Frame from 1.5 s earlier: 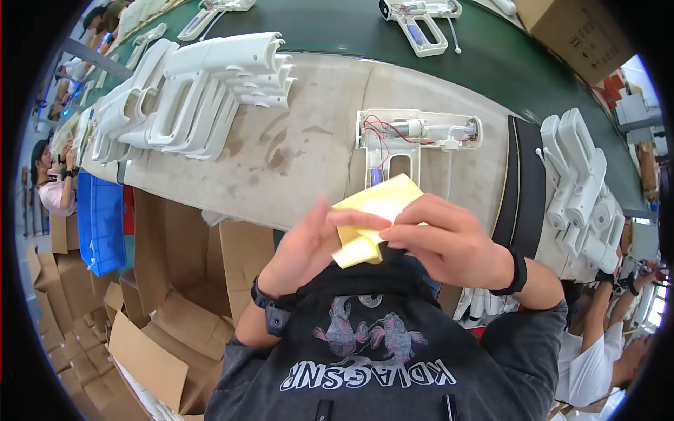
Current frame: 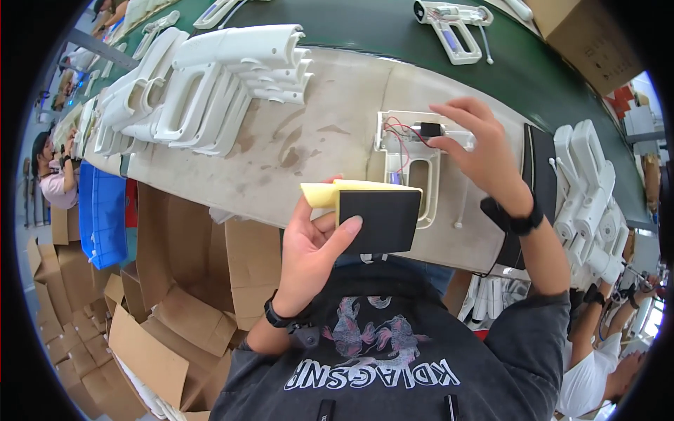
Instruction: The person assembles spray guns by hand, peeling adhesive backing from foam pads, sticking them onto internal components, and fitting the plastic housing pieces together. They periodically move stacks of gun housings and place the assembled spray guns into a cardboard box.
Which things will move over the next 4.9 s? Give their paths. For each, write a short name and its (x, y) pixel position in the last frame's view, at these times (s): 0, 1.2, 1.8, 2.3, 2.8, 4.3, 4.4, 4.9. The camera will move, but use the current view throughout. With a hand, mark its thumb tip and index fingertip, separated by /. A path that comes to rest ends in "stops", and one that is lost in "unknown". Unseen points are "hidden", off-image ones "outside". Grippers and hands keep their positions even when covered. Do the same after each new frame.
black foam pad sheet with yellow backing: (371, 214) (300, 195) (322, 172) (292, 138) stops
white spray gun body with motor and battery: (416, 147) (416, 147) (416, 147) (416, 147) (416, 147) (424, 161) (426, 160) (432, 154)
white spray gun housing cover: (226, 53) (226, 53) (226, 53) (230, 31) (434, 138) (429, 129) (432, 128) (441, 131)
left hand: (353, 221)/(337, 180) (308, 212)/(270, 170) (327, 197)/(283, 158) (223, 180)/(194, 159) (401, 166)/(405, 102) (400, 156)/(401, 97) (404, 157)/(404, 99) (416, 158)/(418, 103)
right hand: (440, 137)/(434, 114) (426, 198)/(398, 183) (327, 69)/(312, 32) (310, 37)/outside (481, 163)/(474, 116) (475, 161)/(471, 148) (479, 162)/(470, 147) (472, 204)/(463, 153)

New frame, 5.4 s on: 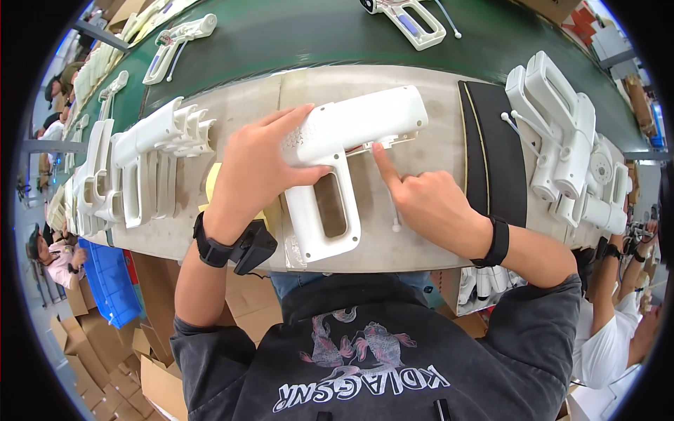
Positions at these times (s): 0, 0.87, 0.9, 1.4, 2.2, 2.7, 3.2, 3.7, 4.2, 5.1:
white spray gun body with motor and battery: (353, 153) (340, 154) (340, 154) (337, 154) (354, 155) (641, 154) (616, 175) (626, 194) (626, 194) hidden
white spray gun housing cover: (345, 128) (340, 135) (339, 136) (338, 138) (363, 139) (643, 151) (619, 175) (626, 194) (626, 194) hidden
white spray gun body with motor and battery: (405, 13) (405, 13) (405, 13) (405, 13) (405, 13) (405, 13) (405, 13) (433, 7) outside (325, 143)
left hand: (319, 167)/(310, 107) (318, 173)/(312, 116) (317, 173)/(312, 115) (316, 174)/(312, 117) (320, 182)/(330, 116) (447, 76)/(459, 25) (434, 82)/(433, 58) (470, 38)/(409, 28) (428, 20)/(370, 6) (329, 205)/(272, 166)
right hand: (410, 193)/(381, 143) (442, 160)/(416, 143) (444, 155)/(420, 139) (398, 117)/(382, 94) (400, 126)/(404, 108) (638, 209)/(630, 196) (595, 185)/(587, 187) (592, 255)/(597, 240) (551, 210)/(562, 191) (437, 190)/(433, 162)

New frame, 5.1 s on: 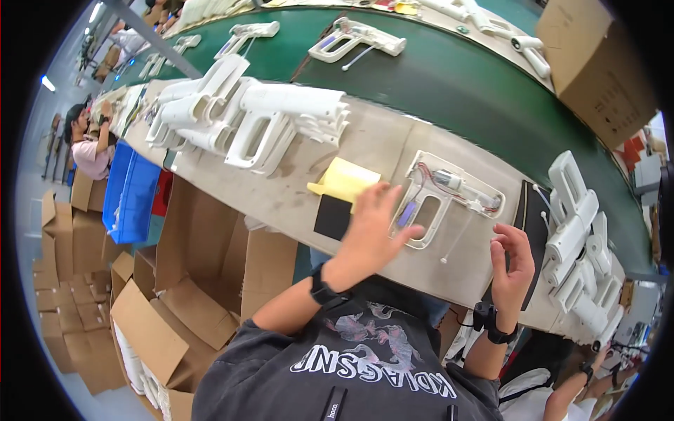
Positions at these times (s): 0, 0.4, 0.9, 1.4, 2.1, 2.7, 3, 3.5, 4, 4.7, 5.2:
black foam pad sheet with yellow backing: (340, 197) (338, 200) (334, 222) (351, 195) (362, 205) (342, 204) (340, 201) (342, 209) stops
white spray gun body with motor and battery: (442, 193) (442, 193) (442, 193) (442, 193) (442, 193) (442, 193) (442, 193) (442, 193) (442, 193) (442, 193) (457, 189)
white spray gun housing cover: (282, 105) (282, 105) (282, 105) (282, 105) (282, 105) (282, 105) (282, 105) (284, 105) (384, 105) (464, 184) (463, 181)
small black foam pad: hidden hidden (363, 229) (461, 172) (448, 177) (448, 177) (448, 177) (448, 177) (448, 177) hidden hidden
small black foam pad: hidden hidden hidden hidden (373, 214) (409, 210) (404, 215) (405, 213) (405, 213) hidden hidden
left hand: (412, 229)/(386, 183) (341, 232)/(332, 217) (337, 250)/(345, 230) (347, 216)/(346, 195) (368, 244)/(372, 222) (337, 213)/(328, 183) (323, 207)/(311, 178) (274, 150)/(242, 119) (338, 176)/(291, 117) (433, 185)/(455, 156) (428, 187)/(453, 162)
right hand: (492, 243)/(497, 226) (365, 223)/(359, 204) (378, 232)/(371, 214) (464, 182)/(466, 169) (386, 226)/(378, 203) (433, 218)/(412, 202) (426, 223)/(403, 207) (357, 133)/(344, 102) (459, 146)/(462, 91) (492, 218)/(498, 180) (489, 223)/(494, 183)

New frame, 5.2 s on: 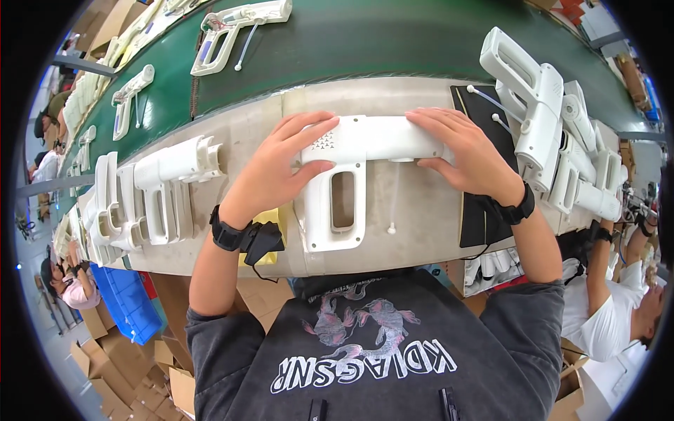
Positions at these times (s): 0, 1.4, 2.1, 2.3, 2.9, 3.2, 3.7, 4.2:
white spray gun body with motor and battery: (356, 158) (502, 304) (506, 330) (565, 183) (600, 155) (596, 146) (616, 161) (616, 161)
white spray gun housing cover: (358, 143) (493, 281) (503, 311) (563, 170) (602, 153) (597, 144) (616, 157) (616, 157)
white spray gun body with motor and battery: (234, 27) (234, 27) (234, 27) (234, 27) (234, 27) (234, 27) (273, 11) (269, 9)
left hand: (328, 165)/(341, 121) (410, 269)/(456, 209) (429, 311)/(457, 260) (359, 177)/(366, 114) (302, 202)/(310, 180) (295, 198)/(300, 175) (276, 47)/(227, 32) (266, 42)/(225, 33)
right hand: (430, 161)/(411, 116) (493, 305)/(501, 250) (491, 307)/(509, 261) (581, 223)/(581, 191) (592, 173)/(581, 167) (588, 175)/(581, 174) (462, 236)/(464, 199) (415, 257)/(412, 222)

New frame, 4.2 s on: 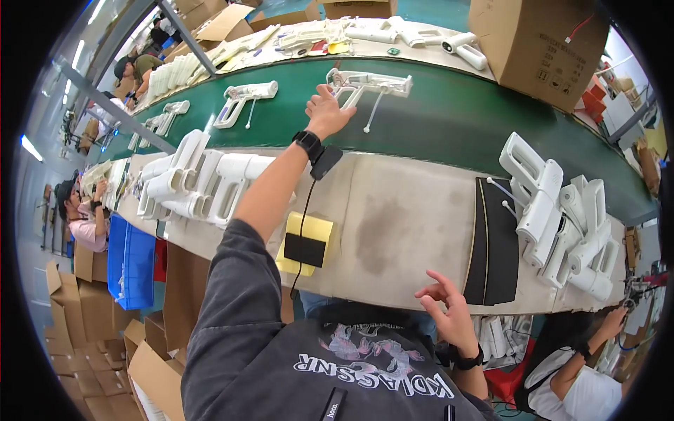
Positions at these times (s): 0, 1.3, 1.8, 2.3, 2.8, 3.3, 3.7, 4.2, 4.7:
black foam pad sheet with yellow backing: (306, 244) (323, 250) (305, 248) (298, 253) (301, 233) (301, 233) (301, 233) (301, 233) (296, 242)
white spray gun body with motor and battery: (363, 87) (363, 222) (363, 222) (363, 222) (385, 220) (400, 221) (396, 218) (377, 225) (377, 225)
small black foam pad: hidden hidden (324, 252) (385, 212) (463, 194) (457, 197) (462, 196) (387, 209) (381, 208)
left hand: (353, 113)/(325, 92) (315, 255)/(296, 238) (311, 265)/(312, 255) (300, 271)/(294, 249) (375, 222)/(380, 207) (386, 215)/(392, 206) (383, 219)/(391, 203) (296, 254)/(268, 231) (308, 252)/(289, 239)
right hand: (424, 300)/(427, 273) (361, 262)/(351, 248) (333, 260)/(326, 242) (377, 232)/(381, 218) (457, 199)/(457, 192) (450, 198)/(453, 196) (455, 199)/(458, 195) (386, 218)/(388, 202) (349, 241)/(340, 225)

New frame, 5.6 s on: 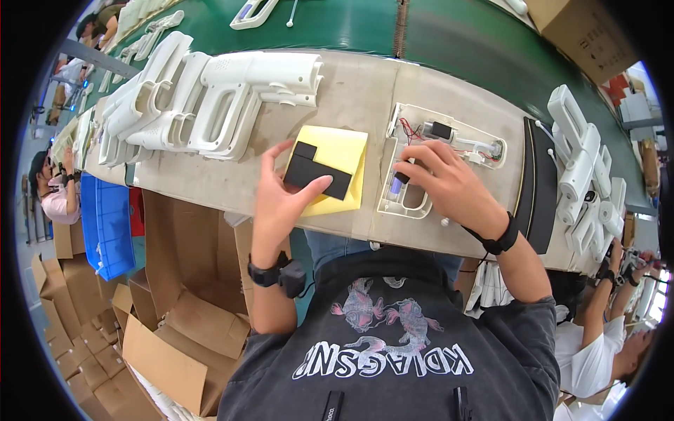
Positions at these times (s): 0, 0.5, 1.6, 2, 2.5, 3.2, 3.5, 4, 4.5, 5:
black foam pad sheet with yellow backing: (324, 171) (338, 177) stops
white spray gun body with motor and battery: (437, 145) (437, 145) (437, 145) (437, 145) (437, 148) (432, 149) (442, 150) (553, 214) (617, 196) (605, 186)
white spray gun housing cover: (247, 74) (247, 74) (440, 120) (444, 129) (440, 134) (436, 137) (448, 139) (562, 210) (620, 195) (607, 186)
left hand: (328, 180)/(302, 149) (262, 159)/(240, 137) (409, 148)/(419, 86) (429, 142)/(436, 102) (424, 147)/(434, 110) (418, 152)/(427, 114) (420, 157)/(437, 117) (485, 177)/(518, 131) (405, 161)/(410, 137) (376, 191)/(379, 163)
right hand: (425, 181)/(402, 166) (425, 158)/(394, 141) (499, 157)/(504, 113) (489, 165)/(492, 125) (482, 168)/(482, 127) (476, 168)/(474, 128) (475, 169)/(476, 127) (559, 269)/(570, 236) (607, 216)/(604, 217) (580, 200)/(591, 212)

